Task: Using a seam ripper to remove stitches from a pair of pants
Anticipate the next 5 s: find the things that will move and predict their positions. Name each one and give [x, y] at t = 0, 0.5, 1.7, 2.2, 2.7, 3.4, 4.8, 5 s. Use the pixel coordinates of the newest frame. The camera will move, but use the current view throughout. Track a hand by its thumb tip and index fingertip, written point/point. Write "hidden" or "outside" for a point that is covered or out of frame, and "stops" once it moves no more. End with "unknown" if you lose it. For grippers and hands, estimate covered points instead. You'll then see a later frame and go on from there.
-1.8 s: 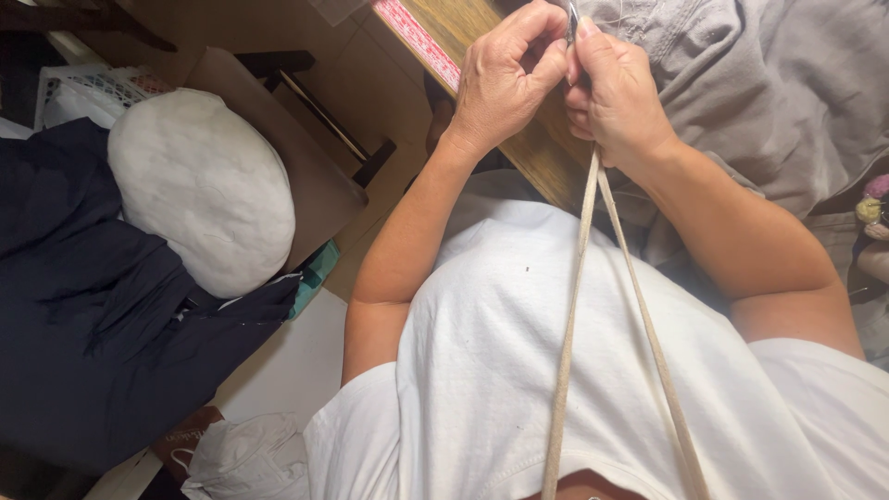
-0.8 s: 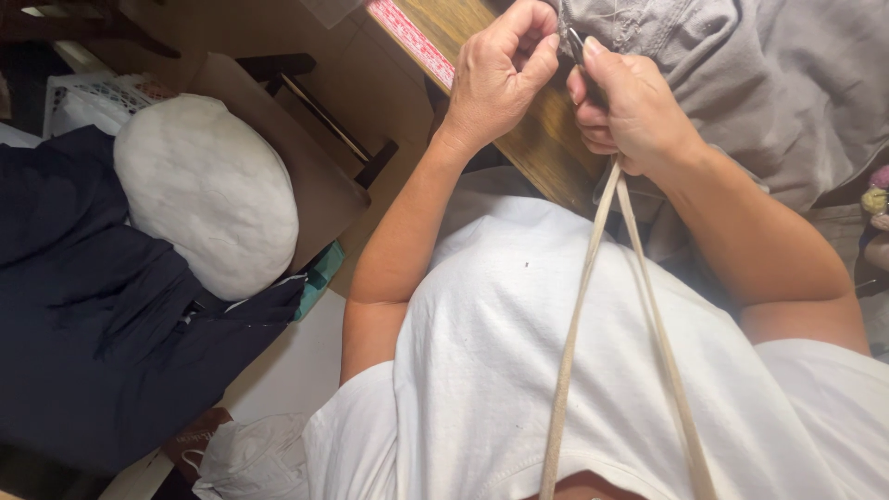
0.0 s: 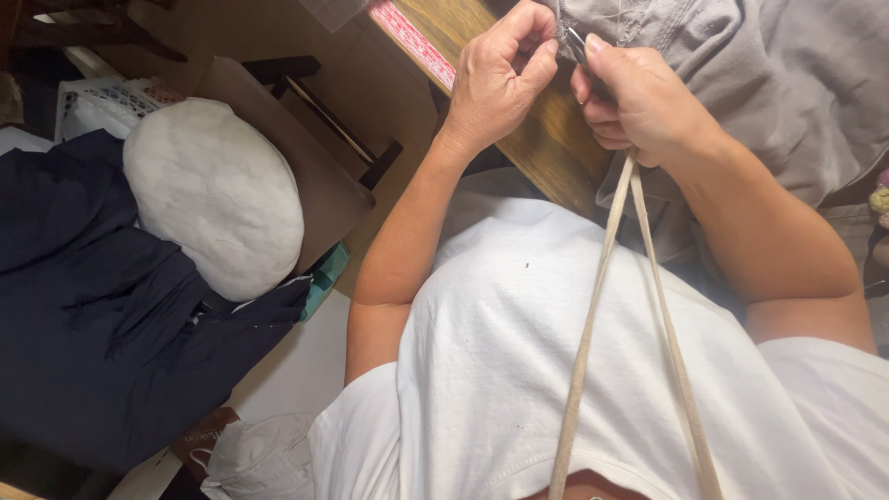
green-handled thread snips: [581, 53] [571, 26] [567, 20] [564, 21] [565, 17] stops
gray pants: [708, 49] [712, 39] [712, 38] [708, 39] [706, 38] [699, 36] [692, 28] [690, 32]
left hand: [550, 46]/[547, 47] [548, 46]/[544, 52] [547, 47]/[544, 46] [544, 49]/[544, 46] [545, 15]/[542, 24] [546, 15]/[547, 11] stops
right hand: [589, 37]/[585, 93] [580, 5]/[575, 67] [576, 4]/[572, 66] [574, 3]/[574, 68] outside/[573, 61] [575, 9]/[568, 64] [576, 1]/[573, 57] outside/[571, 60]

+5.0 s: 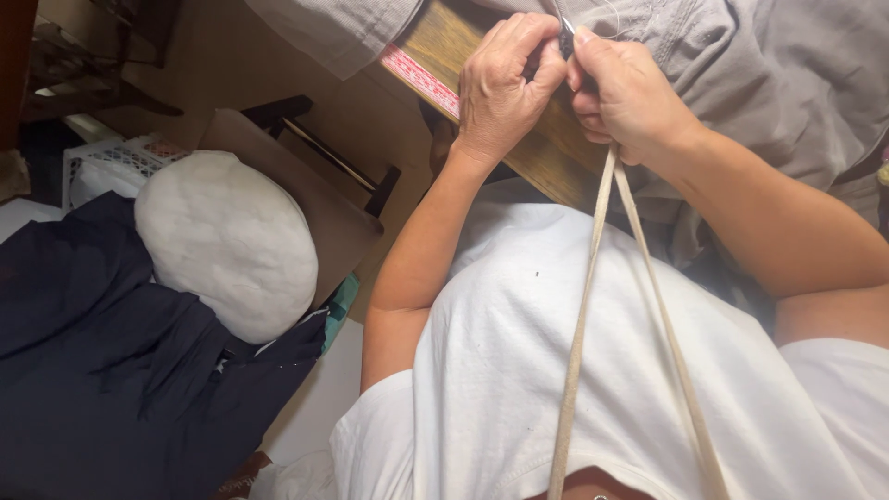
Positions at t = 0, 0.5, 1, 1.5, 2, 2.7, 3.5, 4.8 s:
green-handled thread snips: [568, 42] [563, 47] [566, 48] [561, 40] [592, 66] [650, 3] [694, 17] [570, 39]
gray pants: [694, 49] [677, 53] [676, 43] [677, 40] [681, 36] [542, 5] outside [675, 27]
left hand: [552, 43]/[555, 41] [545, 50]/[548, 49] [545, 48]/[548, 47] [547, 46]/[551, 43] [544, 49]/[547, 44] [542, 65]/[547, 64] [556, 41]/[560, 35] [554, 46]/[556, 53]
right hand: [581, 28]/[580, 82] [574, 36]/[573, 90] [580, 35]/[579, 90] [573, 25]/[574, 81] [599, 18]/[580, 86] [609, 1]/[607, 6] outside [581, 31]/[579, 81]

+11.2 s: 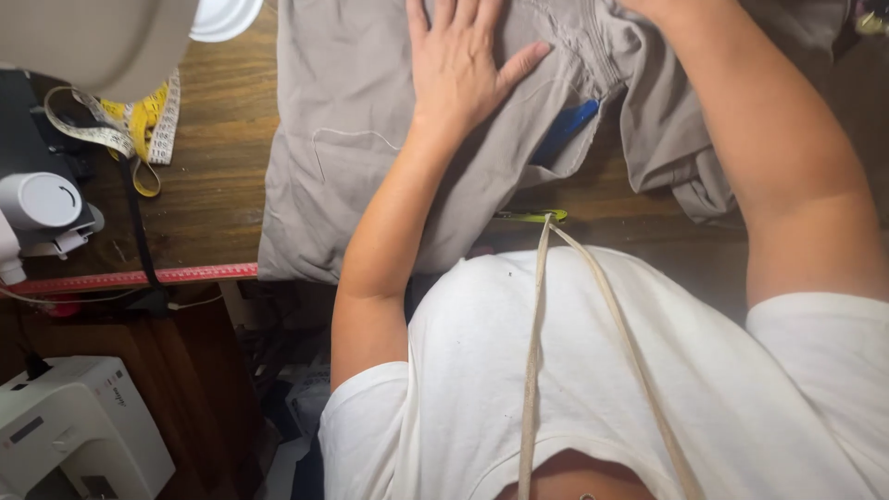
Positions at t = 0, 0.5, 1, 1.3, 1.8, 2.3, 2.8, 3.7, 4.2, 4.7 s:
gray pants: [507, 132] [413, 135] [420, 219] [410, 249] [447, 244] [481, 228] [435, 233] [472, 236] [472, 210] [468, 239]
left hand: [548, 45]/outside [562, 152]/[510, 74] [540, 216]/[518, 196] [505, 232]/[500, 212] [413, 294]/[423, 270] [468, 233]/[450, 240] [280, 315]/[277, 309] [520, 226]/[527, 222] [514, 225]/[520, 228] [514, 231]/[501, 219]

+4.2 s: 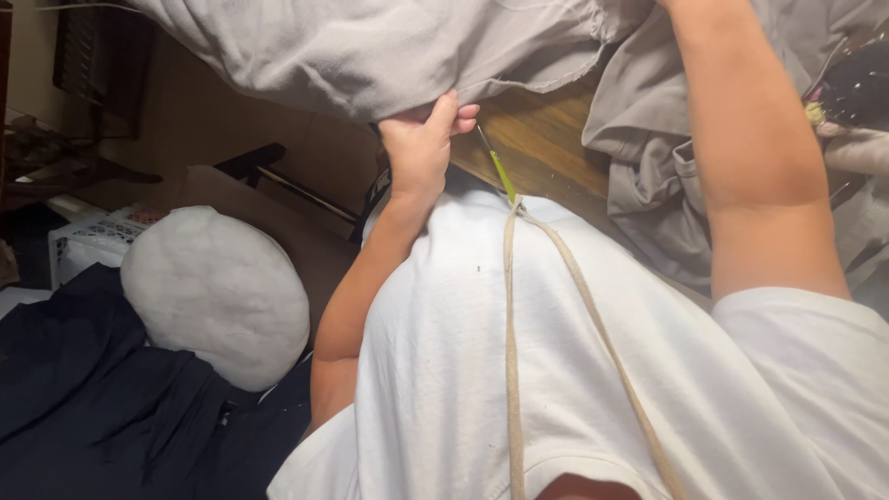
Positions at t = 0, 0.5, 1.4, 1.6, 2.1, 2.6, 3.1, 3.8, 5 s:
green-handled thread snips: [500, 169] [500, 169] [500, 169] [500, 169] [504, 172] [513, 123] [522, 75] stops
gray pants: [417, 42] [396, 64] [396, 36] [392, 57] [439, 73] [516, 56] stops
left hand: [451, 92]/[455, 101] [451, 88]/[443, 71] [448, 66]/[437, 60] [460, 77]/[442, 63] [473, 92]/[475, 101] [526, 64]/[486, 95] [506, 85]/[495, 97] [505, 91]/[498, 99] [501, 94]/[502, 101]

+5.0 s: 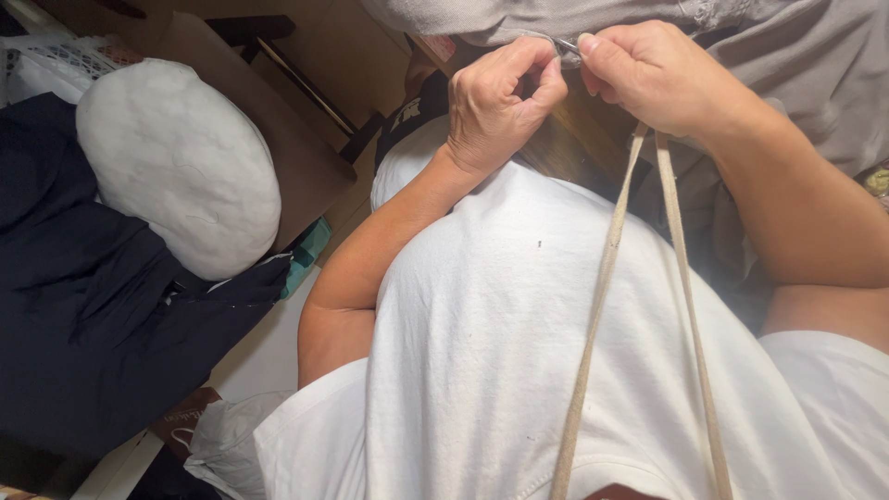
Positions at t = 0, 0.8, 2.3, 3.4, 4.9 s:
green-handled thread snips: [575, 47] [565, 76] [557, 56] [553, 58] [561, 64]
gray pants: [583, 14] [602, 29] stops
left hand: [548, 63]/[546, 72] [544, 48]/[537, 66] [540, 67]/[540, 73] [536, 83]/[533, 88] [543, 74]/[540, 85]
right hand: [583, 42]/[596, 96] [578, 74]/[585, 116] [570, 51]/[582, 104] [568, 52]/[589, 106] [577, 58]/[588, 111]

